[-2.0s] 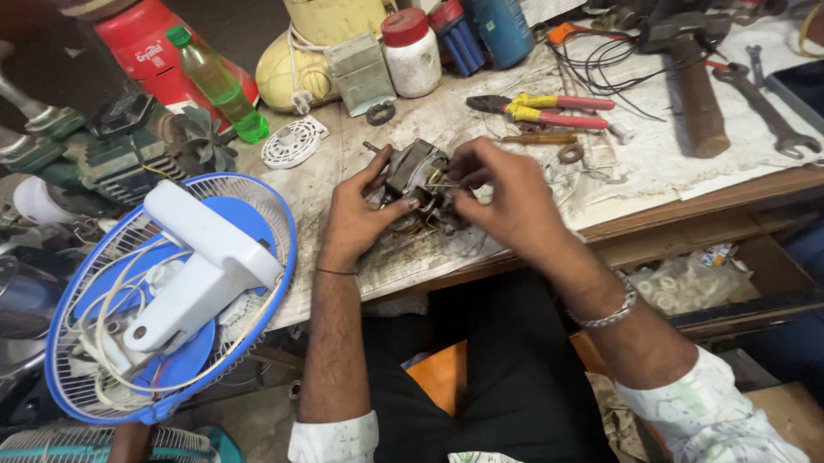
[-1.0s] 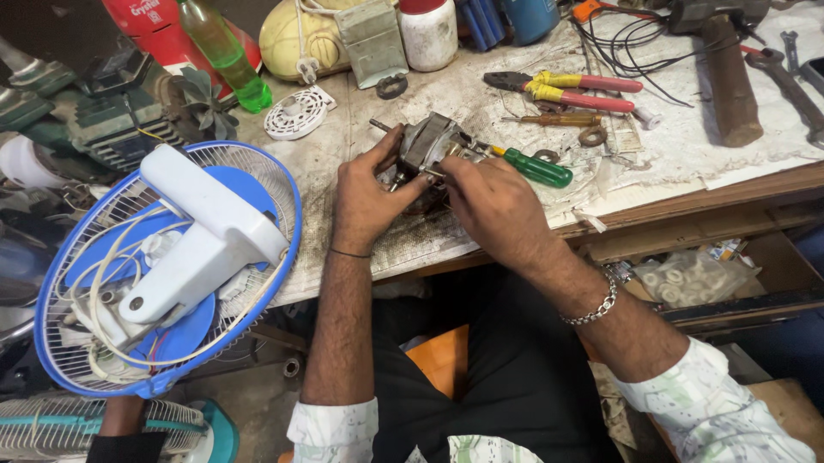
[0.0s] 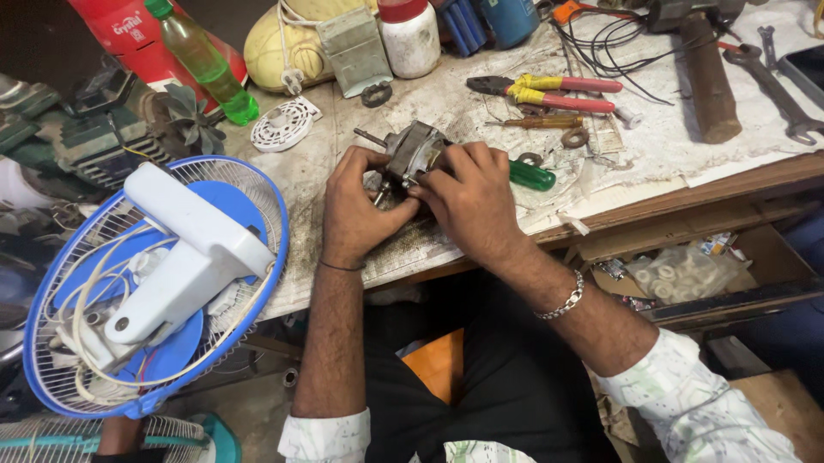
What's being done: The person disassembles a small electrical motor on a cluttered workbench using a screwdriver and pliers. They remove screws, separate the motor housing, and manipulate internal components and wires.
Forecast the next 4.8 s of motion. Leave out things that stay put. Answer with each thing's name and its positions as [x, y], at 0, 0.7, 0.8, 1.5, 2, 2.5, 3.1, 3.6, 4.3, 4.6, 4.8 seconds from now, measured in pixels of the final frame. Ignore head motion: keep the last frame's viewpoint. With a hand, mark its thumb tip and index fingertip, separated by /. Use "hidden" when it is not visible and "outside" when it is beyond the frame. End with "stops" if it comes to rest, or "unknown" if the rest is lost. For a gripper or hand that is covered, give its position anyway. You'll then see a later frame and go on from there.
small amber-handled screwdriver: [543, 122] [520, 128] [523, 130] [452, 215] [455, 214] [441, 205] [436, 202] [444, 202] [445, 200] [432, 194] [427, 192]
left hand: [415, 194]/[385, 164] [411, 195]/[412, 181] [410, 193]/[414, 179] [411, 199]/[398, 182] [411, 200]/[399, 183] [416, 197]/[399, 179] [419, 192]/[381, 161] stops
right hand: [415, 194]/[429, 184] [542, 138]/[539, 112] [545, 134]/[546, 109] [453, 223]/[454, 202] [455, 224]/[460, 200] [452, 218]/[459, 198] [444, 217]/[469, 204] [448, 213]/[471, 198] [450, 211]/[474, 194] [452, 206]/[474, 195] [452, 202]/[477, 201]

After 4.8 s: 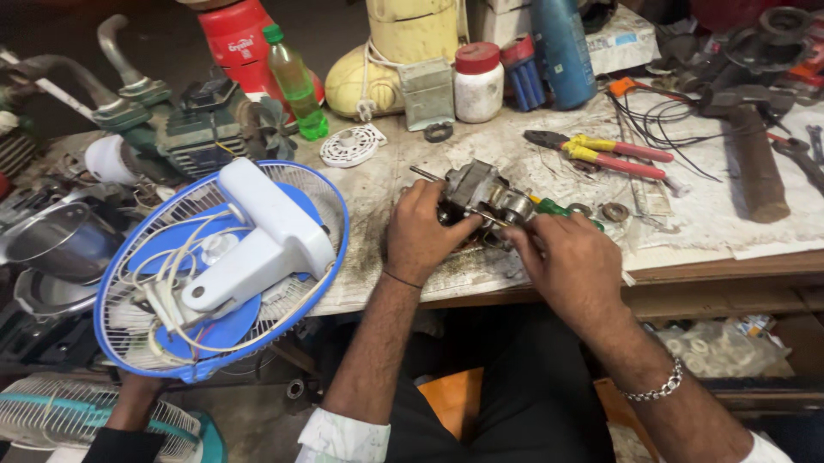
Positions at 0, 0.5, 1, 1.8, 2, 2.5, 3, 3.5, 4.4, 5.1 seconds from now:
small amber-handled screwdriver: [496, 221] [501, 228] [516, 234] [516, 236] [499, 228] [514, 236] [510, 231] [500, 228] [489, 225] [487, 224]
left hand: [477, 219]/[445, 186] [480, 222]/[445, 190] [481, 222]/[448, 190] [482, 223]/[447, 193] [482, 225]/[447, 205] [482, 224]/[445, 210] [482, 226]/[446, 209] [482, 228]/[446, 215] [482, 227]/[449, 210] [489, 243]/[449, 170]
right hand: [513, 236]/[537, 239] [506, 240]/[530, 235] [505, 242]/[528, 224] [504, 240]/[534, 223] [519, 239]/[541, 245] [504, 242]/[532, 230] [508, 239]/[535, 238] [512, 239]/[530, 234] [505, 244]/[502, 226] [525, 251]/[500, 227]

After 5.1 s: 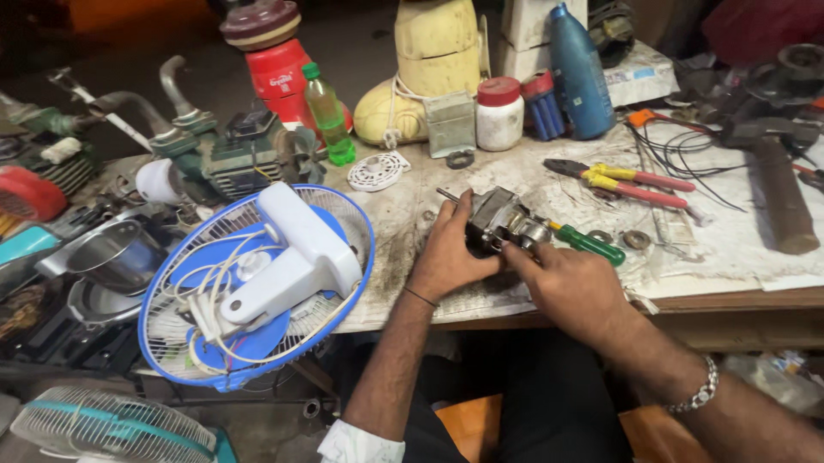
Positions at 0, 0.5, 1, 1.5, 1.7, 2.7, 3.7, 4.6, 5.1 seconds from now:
small amber-handled screwdriver: [501, 242] [498, 240] [500, 240] [517, 248] [503, 238] [595, 191] [586, 208] stops
green-handled screwdriver: [585, 242] [585, 242] [585, 242] [585, 242] [585, 242] [585, 242] [582, 273] [579, 273] [555, 271]
left hand: [503, 261]/[465, 189] [496, 250]/[465, 187] [498, 250]/[465, 187] [503, 252]/[466, 187] [500, 248]/[465, 187] [505, 237]/[465, 185] [496, 238]/[465, 183] [495, 242]/[465, 185] [503, 249]/[464, 182]
right hand: [538, 270]/[514, 246] [536, 275]/[510, 243] [531, 272]/[518, 246] [522, 258]/[522, 241] [540, 267]/[507, 237] [604, 203]/[602, 189] [572, 280]/[575, 245] [574, 285]/[571, 255] [559, 291]/[554, 261]

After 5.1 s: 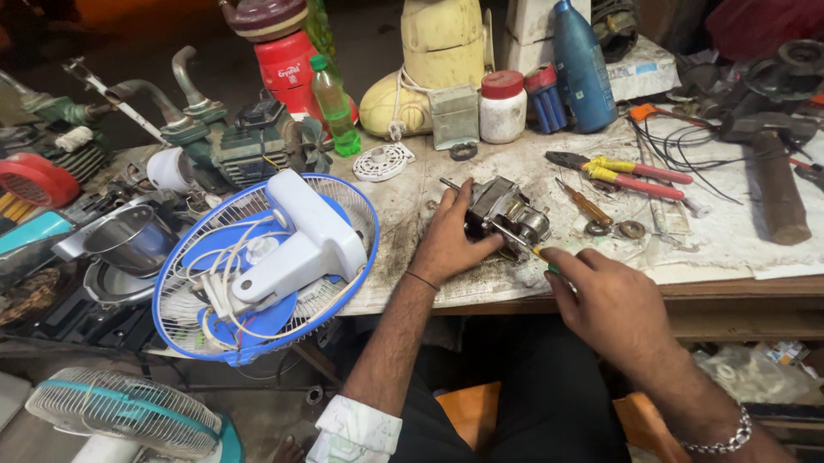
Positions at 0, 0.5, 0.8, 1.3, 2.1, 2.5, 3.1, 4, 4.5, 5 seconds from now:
green-handled screwdriver: [546, 261] [553, 261] [555, 261] [551, 267] [556, 255] [620, 213] [647, 211] stops
red and yellow pliers: [608, 170] [608, 170] [608, 170] [608, 170] [608, 170] [608, 170] [613, 154] [640, 155] [653, 160] [653, 160]
brown sandpaper piece: hidden hidden hidden hidden hidden hidden [610, 179] [610, 179] [646, 132] [618, 160]
left hand: [502, 243]/[465, 178] [515, 253]/[467, 175] [516, 253]/[467, 176] [513, 251]/[467, 177] [517, 250]/[469, 175] stops
right hand: [555, 283]/[550, 254] [560, 285]/[532, 248] [544, 265]/[536, 243] [551, 281]/[541, 246] [546, 260]/[534, 239] [600, 223]/[602, 196] [629, 165]/[639, 166] [627, 187]/[610, 167] [660, 128]/[655, 114] [631, 197]/[607, 190]

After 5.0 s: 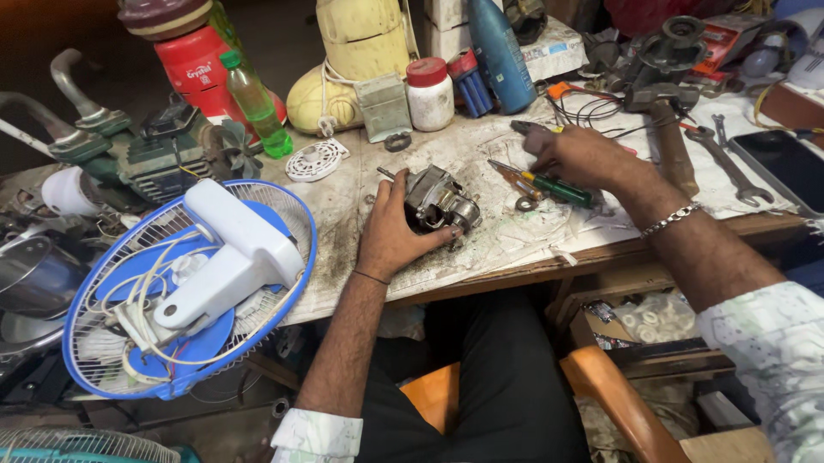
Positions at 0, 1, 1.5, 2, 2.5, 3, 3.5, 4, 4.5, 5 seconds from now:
small amber-handled screwdriver: [519, 183] [519, 183] [519, 183] [519, 183] [519, 183] [519, 183] [519, 183] [519, 183] [511, 179] [504, 171]
green-handled screwdriver: [555, 188] [555, 188] [555, 188] [555, 188] [555, 188] [555, 188] [539, 182] [529, 179] [537, 183] [546, 187]
long thin screw: hidden [477, 171] [459, 184] [453, 187] hidden hidden hidden hidden hidden hidden
left hand: [457, 236]/[400, 171] [447, 234]/[423, 170] [443, 235]/[421, 168] [444, 235]/[422, 169] [444, 231]/[418, 166] [455, 177]/[457, 170] [456, 187]/[457, 176] [458, 177]/[459, 176] [445, 182]/[456, 183] [449, 183]/[456, 182]
right hand: [555, 174]/[534, 169] [480, 178]/[482, 168] [470, 193]/[468, 181] [458, 194]/[463, 188] [443, 181]/[458, 182] [458, 183]/[464, 175] [508, 174]/[516, 172] [540, 184]/[538, 172] [524, 191]/[527, 184] [520, 172]/[515, 162]

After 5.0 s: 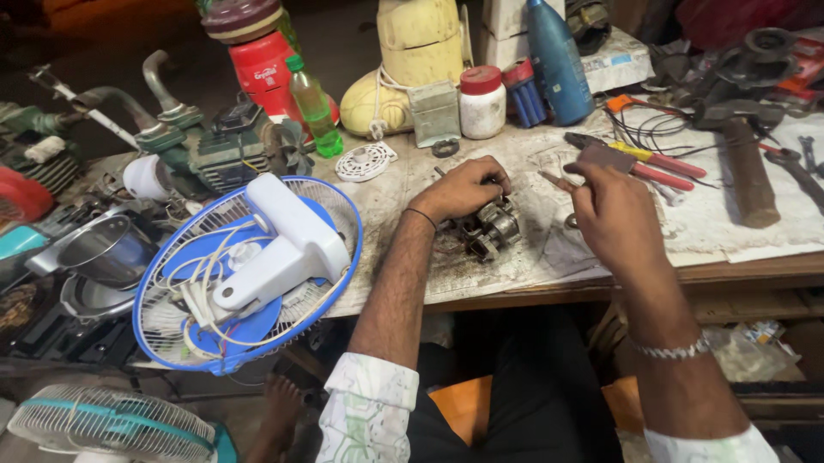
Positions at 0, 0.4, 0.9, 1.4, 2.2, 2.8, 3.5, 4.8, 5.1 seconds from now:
small amber-handled screwdriver: [559, 183] [527, 201] [528, 213] [517, 209] [524, 211] [516, 203] [526, 213] [518, 208] [519, 205]
right hand: [577, 185]/[571, 174] [529, 207]/[544, 200] [526, 221]/[526, 204] [520, 217]/[523, 204] [516, 212]/[529, 200] [526, 214]/[528, 201] [519, 212]/[533, 173] [521, 211]/[541, 155] [534, 210]/[553, 162]

